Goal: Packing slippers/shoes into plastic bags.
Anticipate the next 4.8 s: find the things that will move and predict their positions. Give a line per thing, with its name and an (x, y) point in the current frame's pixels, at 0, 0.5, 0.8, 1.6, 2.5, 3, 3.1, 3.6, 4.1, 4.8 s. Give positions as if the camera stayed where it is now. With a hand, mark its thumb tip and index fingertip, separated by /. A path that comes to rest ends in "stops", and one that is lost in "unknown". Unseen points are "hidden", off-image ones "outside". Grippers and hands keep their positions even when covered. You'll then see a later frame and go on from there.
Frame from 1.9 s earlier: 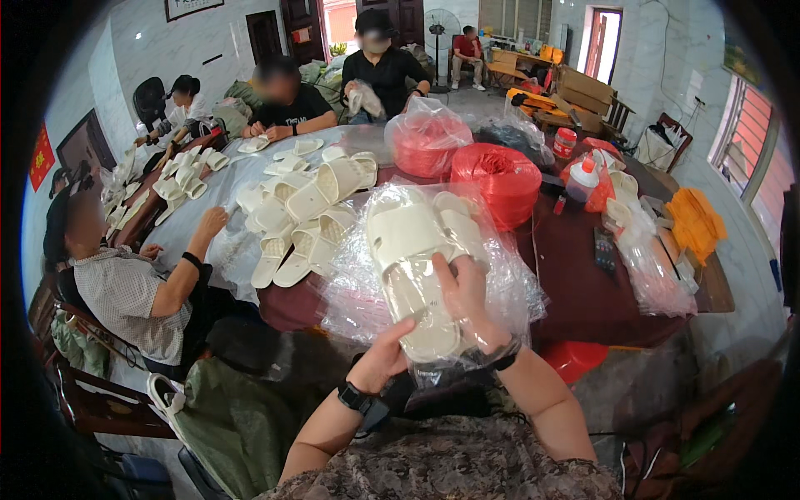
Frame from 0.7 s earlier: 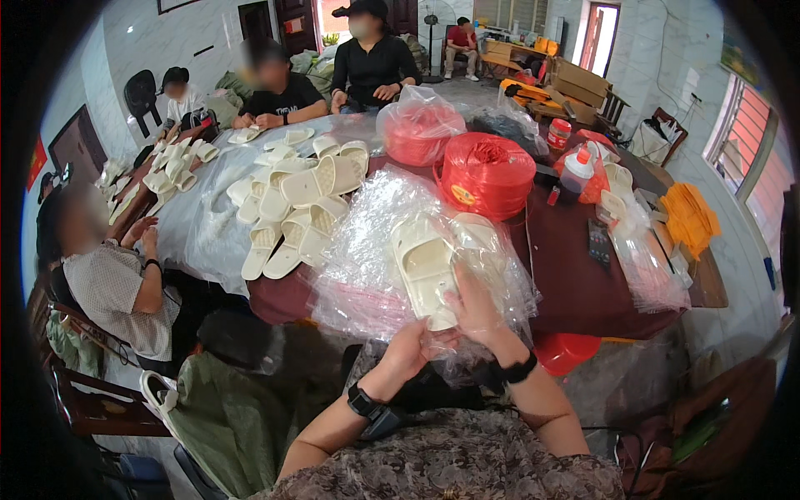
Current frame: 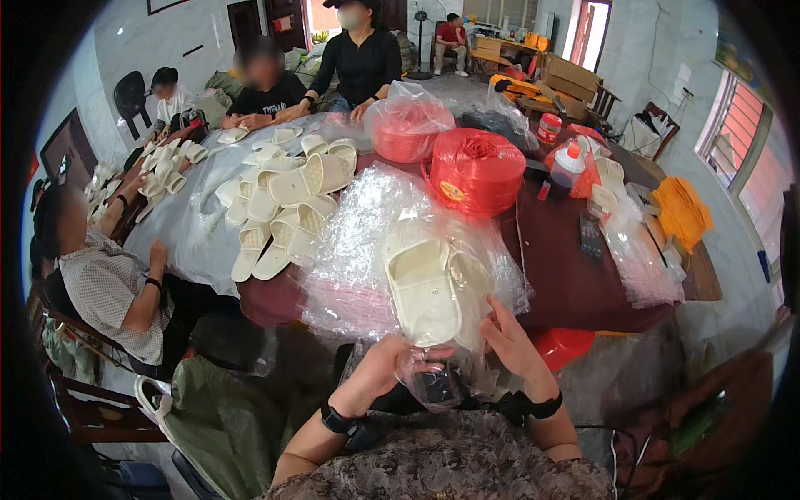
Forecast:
pair of cream slippers in a clear plastic bag: (435, 285) (426, 288) (317, 309) (221, 429) (271, 449) (285, 451) (285, 451) (285, 451) hidden hidden
green woven sack: (228, 425) (228, 425) (228, 425) (228, 425) (228, 425) (219, 432) (226, 430) (238, 436) (224, 400) (226, 420)
left hand: (415, 337)/(438, 330) (427, 337)/(433, 323) (334, 364)/(330, 334) (227, 445)/(224, 448) (272, 460)/(277, 462) (278, 436)/(251, 399) (286, 407)/(256, 403) (288, 408)/(286, 402) (140, 338)/(145, 331) (297, 375)/(277, 385)
right hand: (476, 326)/(489, 300) (460, 342)/(473, 301) (472, 329)/(470, 306) (480, 309)/(479, 310) (478, 308)/(476, 311) (485, 309)/(483, 310) (489, 310)/(487, 311) (476, 305)/(475, 307) (474, 309)/(472, 310) (487, 314)/(486, 314)

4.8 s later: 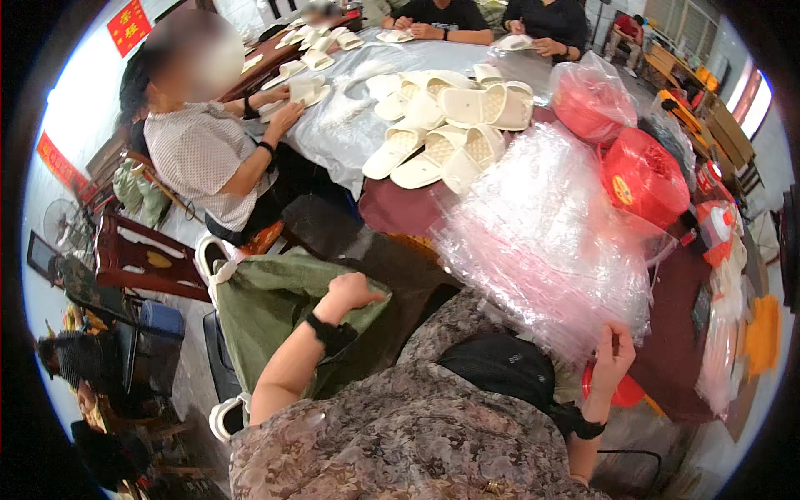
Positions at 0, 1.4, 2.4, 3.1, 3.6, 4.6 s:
pair of cream quilted slippers: (486, 105) (486, 105) (486, 105) (486, 105) (486, 105) (563, 67)
left hand: (387, 295)/(360, 295) (619, 364)/(574, 388) (505, 187)/(484, 150) (468, 153)/(457, 139) (449, 108)/(416, 94) (486, 83)/(490, 83)
right hand: (605, 329)/(603, 328) (615, 341)/(616, 339) (636, 336)/(636, 336) (599, 161)/(593, 124) (564, 292)/(564, 267) (544, 322)/(558, 290)

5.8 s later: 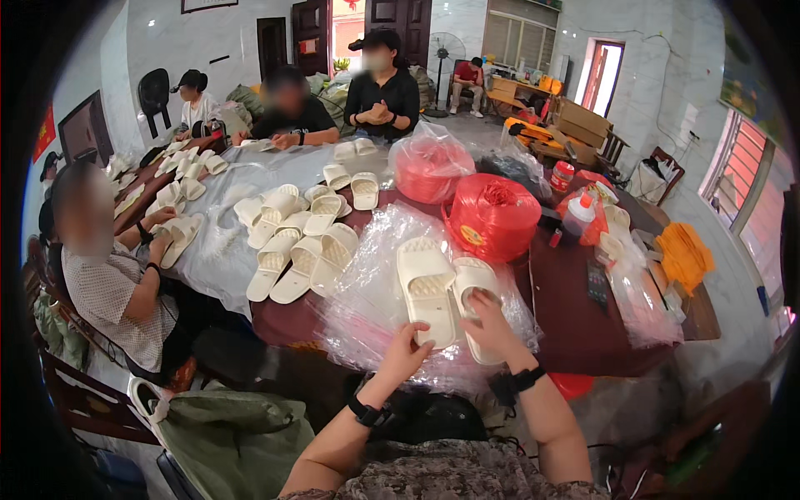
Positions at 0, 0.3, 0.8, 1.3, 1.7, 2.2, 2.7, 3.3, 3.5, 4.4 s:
pair of cream quilted slippers: (450, 297) (446, 289) (440, 291) (436, 285) (445, 279) (510, 295) (454, 360) (454, 378) (452, 381) (473, 361)
clear plastic bag: hidden hidden hidden hidden hidden (409, 293) (428, 282) stops
left hand: (432, 344)/(426, 330) (430, 349)/(426, 331) (429, 348)/(425, 329) (430, 351)/(430, 328) (432, 356)/(432, 332) (426, 333)/(427, 294) (415, 327)/(417, 296) (426, 298)/(430, 287) (426, 284)/(427, 277) (416, 317)/(422, 296)
right hand: (461, 324)/(469, 296) (438, 278)/(456, 270) (435, 295)/(451, 285) (435, 281)/(456, 258) (453, 265)/(463, 263) (529, 285)/(518, 280) (486, 347)/(481, 325) (480, 372)/(476, 344) (477, 374)/(471, 346) (491, 355)/(497, 342)

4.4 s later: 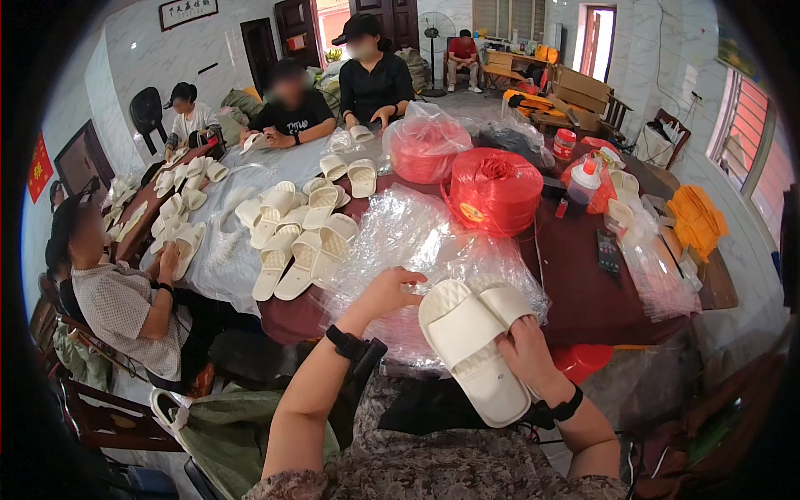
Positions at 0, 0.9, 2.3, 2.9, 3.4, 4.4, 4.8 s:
pair of cream quilted slippers: (480, 344) (471, 314) (424, 292) (421, 301) (422, 300) (401, 297) (404, 308)
clear plastic bag: (435, 265) (435, 263) (416, 253) (416, 271) (421, 287) (401, 297) (404, 308)
left hand: (420, 302)/(425, 280) (435, 269)/(436, 266) (455, 335)/(467, 304) (412, 322)/(376, 286) (386, 329)/(402, 315) (384, 335)/(397, 338) (407, 352)/(421, 356)
right hand: (497, 337)/(504, 323) (478, 297)/(489, 295) (434, 300)/(440, 286) (430, 298)/(437, 290) (445, 297)/(452, 273) (452, 359)/(450, 338) (438, 352)/(432, 328)

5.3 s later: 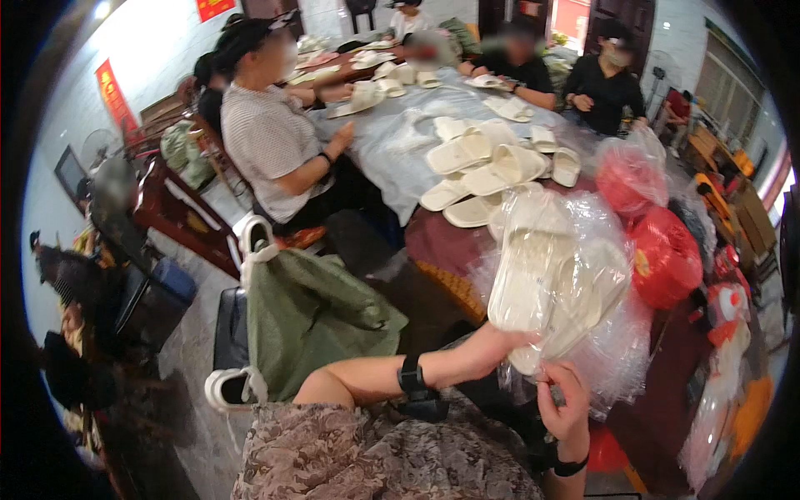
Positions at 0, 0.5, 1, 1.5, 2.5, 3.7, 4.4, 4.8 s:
pair of cream quilted slippers: (554, 285) (323, 265) (323, 310) hidden hidden hidden hidden hidden
pair of cream double-strap slippers: (485, 160) (485, 160) (485, 160) (485, 160) (485, 160) (478, 160) (584, 276) (587, 292)
clear plastic bag: (554, 285) (321, 268) (323, 310) hidden hidden hidden hidden hidden
left hand: (538, 334)/(540, 309) (286, 288)/(287, 278) (315, 310)/(311, 303) (333, 344)/(328, 344) (468, 177)/(421, 152) (459, 183)/(459, 181) (562, 304)/(568, 309) (571, 378)/(568, 386)
right hand: (542, 385)/(543, 367) (593, 362)/(592, 349) (588, 361)/(586, 355) (589, 362)/(588, 357) (550, 373)/(579, 345) (539, 378)/(567, 349) (558, 374)/(585, 345) (590, 304)/(605, 300)

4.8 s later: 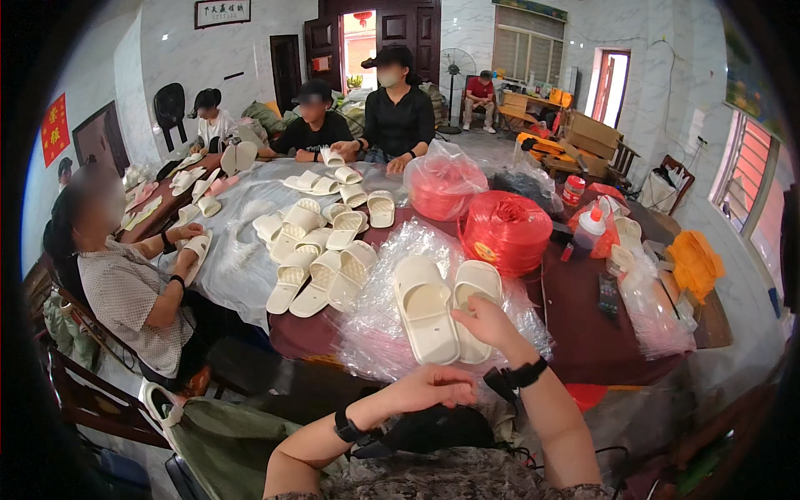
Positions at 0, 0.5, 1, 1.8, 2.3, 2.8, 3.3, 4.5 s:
pair of cream double-strap slippers: (446, 307) (447, 305) (496, 300) (525, 335) (463, 360) (499, 357) (452, 393) (493, 373)
clear plastic bag: hidden hidden (422, 304) (426, 307) (417, 282) (424, 300) (450, 294) (433, 294)
left hand: (469, 387)/(477, 391) (406, 339)/(399, 311) (418, 351)/(415, 326) (438, 405)/(444, 363) (444, 369)/(449, 330) (435, 363)/(443, 335) (433, 315)/(450, 318) (448, 304)/(467, 304)
right hand: (454, 316)/(468, 303) (446, 293)/(460, 297) (503, 297)/(493, 294) (541, 329)/(531, 328) (488, 367)/(489, 345) (510, 348)/(520, 359) (471, 399)/(471, 379) (512, 381)/(509, 358)

